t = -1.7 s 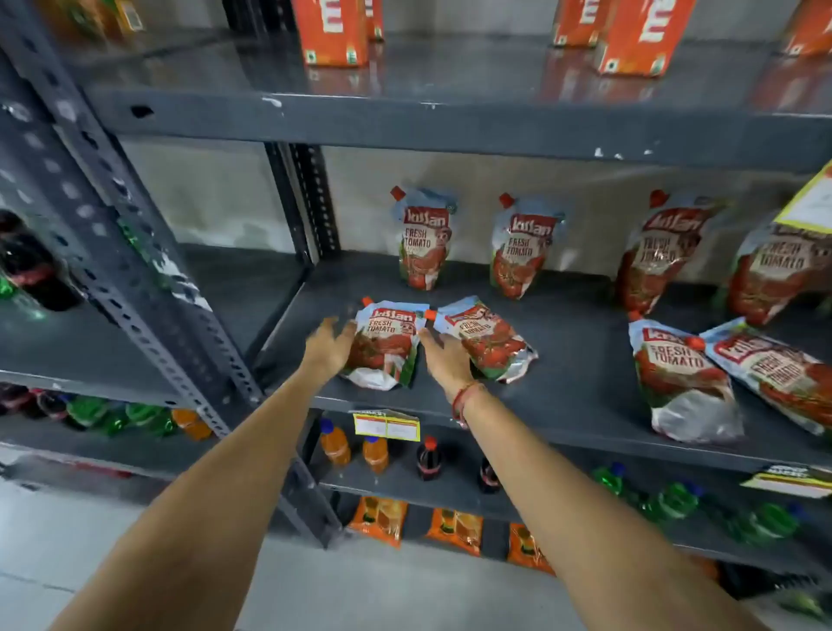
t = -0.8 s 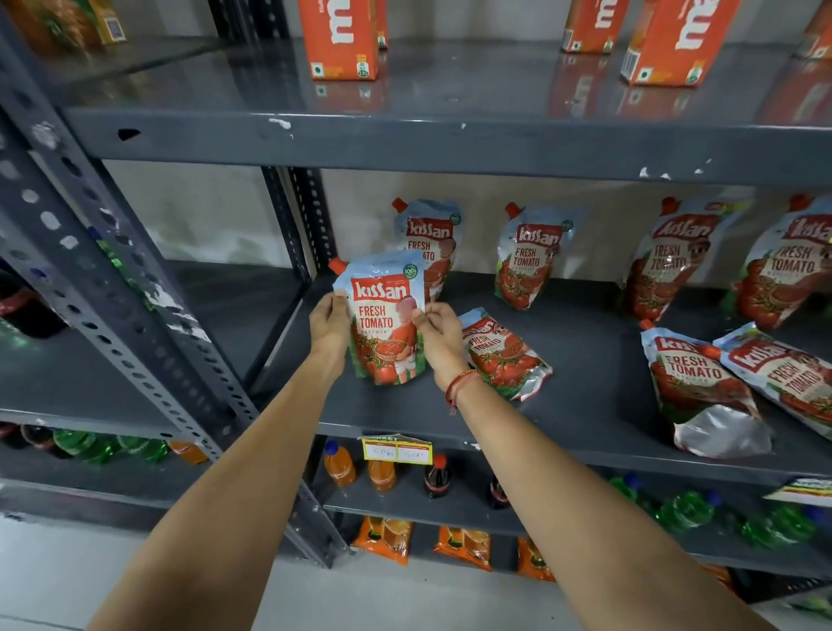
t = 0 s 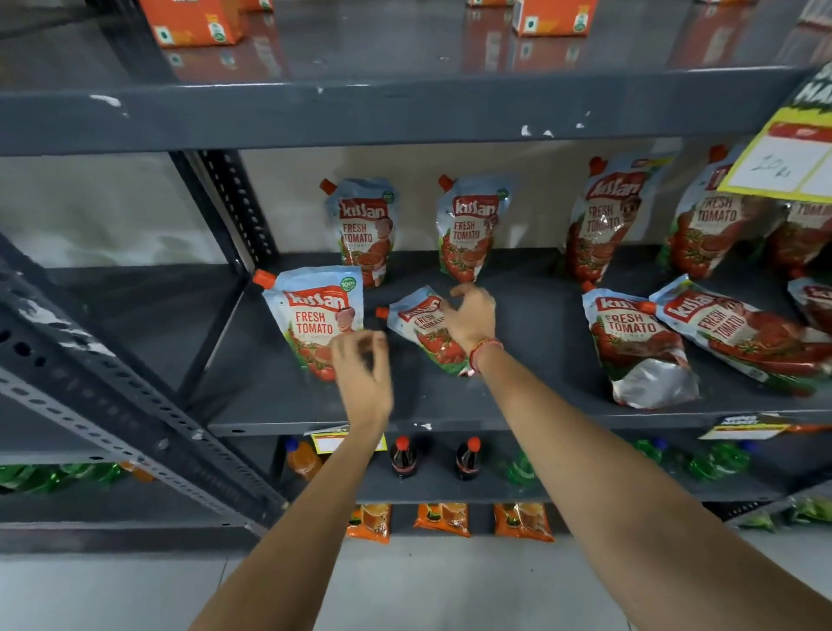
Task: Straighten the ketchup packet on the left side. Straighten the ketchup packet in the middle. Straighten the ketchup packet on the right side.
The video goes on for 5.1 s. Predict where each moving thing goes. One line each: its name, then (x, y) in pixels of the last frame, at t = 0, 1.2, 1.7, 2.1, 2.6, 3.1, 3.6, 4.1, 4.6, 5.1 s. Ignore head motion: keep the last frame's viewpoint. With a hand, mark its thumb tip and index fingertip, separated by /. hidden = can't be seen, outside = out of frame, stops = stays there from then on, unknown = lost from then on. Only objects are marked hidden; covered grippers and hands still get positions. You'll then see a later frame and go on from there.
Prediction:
small Kissan ketchup pouch: (430, 329) (459, 307) (454, 313) stops
large Kissan ketchup pouch: (637, 346) (637, 346) (637, 346) (628, 350) (594, 343) (589, 309) (601, 296) (583, 299) stops
large Kissan ketchup pouch: (741, 333) (741, 333) (741, 333) (741, 333) (741, 333) (741, 333) (741, 333) (741, 333) (715, 335) (731, 328)
left hand: (380, 333)/(379, 335) (422, 275)/(432, 277) (466, 344)/(469, 349) (599, 317)/(599, 330) (576, 330)/(566, 336) (569, 282)/(579, 286) (584, 258)/(600, 272) (657, 316)/(629, 309) (698, 322)/(670, 332) (707, 308)/(692, 311)
right hand: (445, 301)/(451, 293) (461, 309)/(477, 291) (525, 293)/(536, 288) (666, 341)/(667, 345) (650, 336)/(627, 340) (654, 293)/(640, 304) (679, 253)/(669, 259) (757, 241)/(742, 251) (751, 300)/(752, 310) (767, 294)/(772, 317)

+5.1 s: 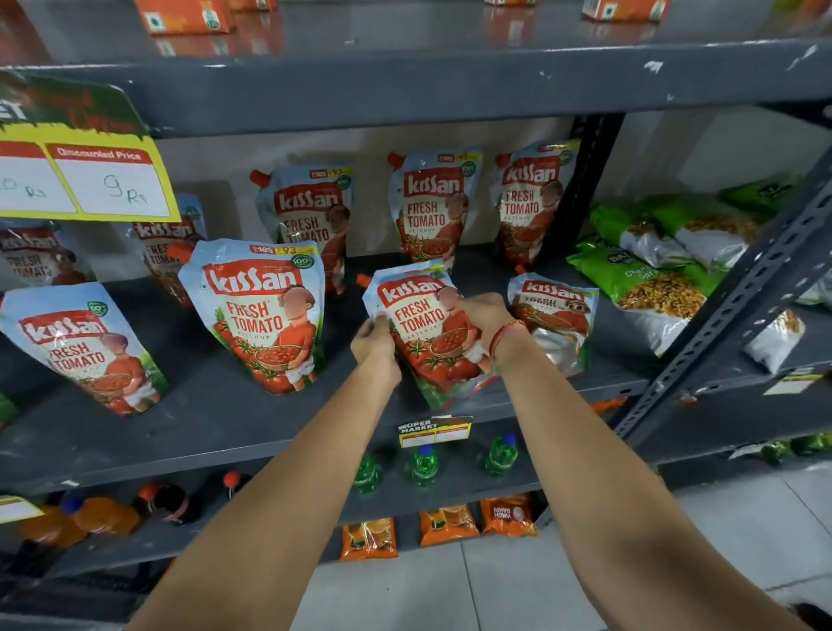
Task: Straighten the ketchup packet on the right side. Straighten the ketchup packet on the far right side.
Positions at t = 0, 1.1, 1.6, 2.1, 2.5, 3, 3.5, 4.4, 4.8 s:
large Kissan ketchup pouch: (426, 329) (421, 294) stops
large Kissan ketchup pouch: (553, 319) (553, 319) (547, 324) (551, 321) (580, 279) (596, 286) (600, 285) (615, 292) (615, 292)
left hand: (387, 313)/(388, 316) (427, 342)/(420, 337) (526, 294)/(511, 297) (548, 280)/(547, 300) (557, 254)/(564, 263) (571, 274)/(576, 276) (583, 353)/(559, 326) (562, 368)/(542, 329) (423, 348)/(400, 340)
right hand: (441, 294)/(452, 316) (490, 283)/(499, 271) (589, 296)/(603, 312) (572, 302)/(568, 306) (624, 251)/(620, 258) (644, 248)/(634, 259) (602, 309)/(606, 300) (612, 342)/(616, 347) (458, 332)/(484, 312)

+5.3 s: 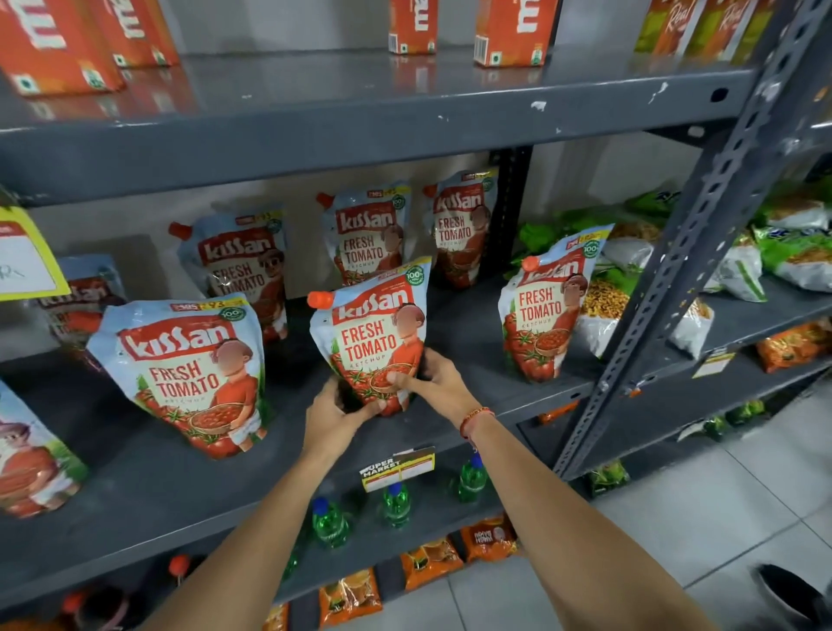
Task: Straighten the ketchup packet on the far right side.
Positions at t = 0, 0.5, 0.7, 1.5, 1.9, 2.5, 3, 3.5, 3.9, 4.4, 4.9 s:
small Kissan ketchup pouch: (29, 462) (29, 462) (29, 462) (29, 462) (29, 462) (29, 462) (29, 462) (29, 462) (25, 435) (39, 456) (32, 468)
large Kissan ketchup pouch: (189, 376) (189, 376) (189, 376) (189, 376) (213, 369) (255, 386) (266, 389) (276, 388) stops
large Kissan ketchup pouch: (373, 338) (414, 347) (416, 346) (425, 353) stops
left hand: (385, 402)/(358, 375) (423, 411)/(394, 384) (426, 412)/(397, 384) (218, 431)/(221, 429) (216, 443)/(193, 410) (255, 465)/(232, 429) (265, 466)/(238, 430) (9, 516)/(14, 507) outside (21, 528)/(6, 501) (30, 537)/(12, 509)
right hand: (386, 378)/(396, 355) (426, 388)/(433, 367) (428, 388)/(437, 366) (296, 407)/(321, 383) (220, 440)/(251, 392) (276, 439)/(301, 409) (291, 441)/(312, 412) (115, 474)/(141, 464) outside/(93, 420) (25, 506)/(55, 479) (28, 516)/(58, 491)

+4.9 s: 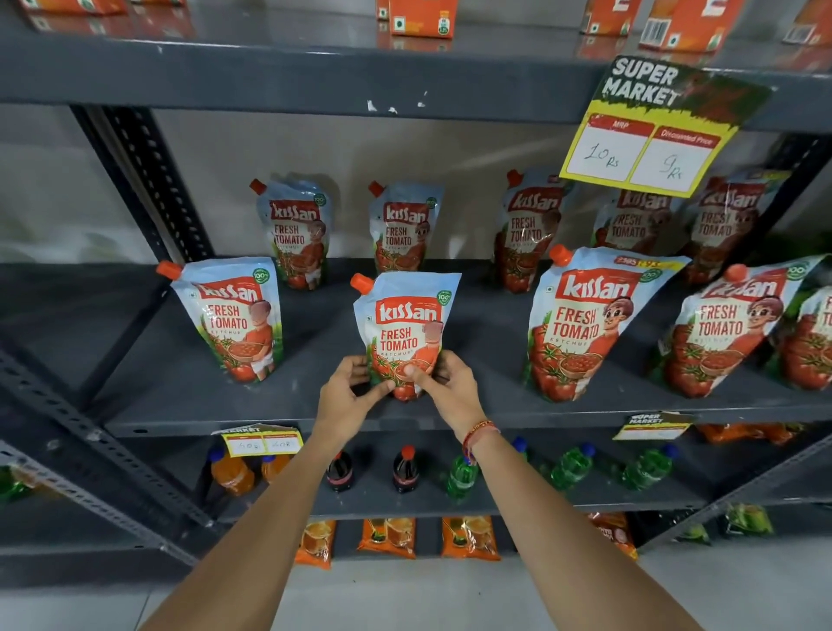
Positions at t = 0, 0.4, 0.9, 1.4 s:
small Kissan ketchup pouch: (231, 319) (231, 319) (231, 319) (258, 331)
left hand: (393, 384)/(371, 361) (317, 351)/(307, 343) (228, 366)/(185, 336) (250, 372)/(232, 348)
right hand: (404, 367)/(416, 357) (403, 376)/(416, 369) (276, 367)/(299, 325) (272, 368)/(285, 339)

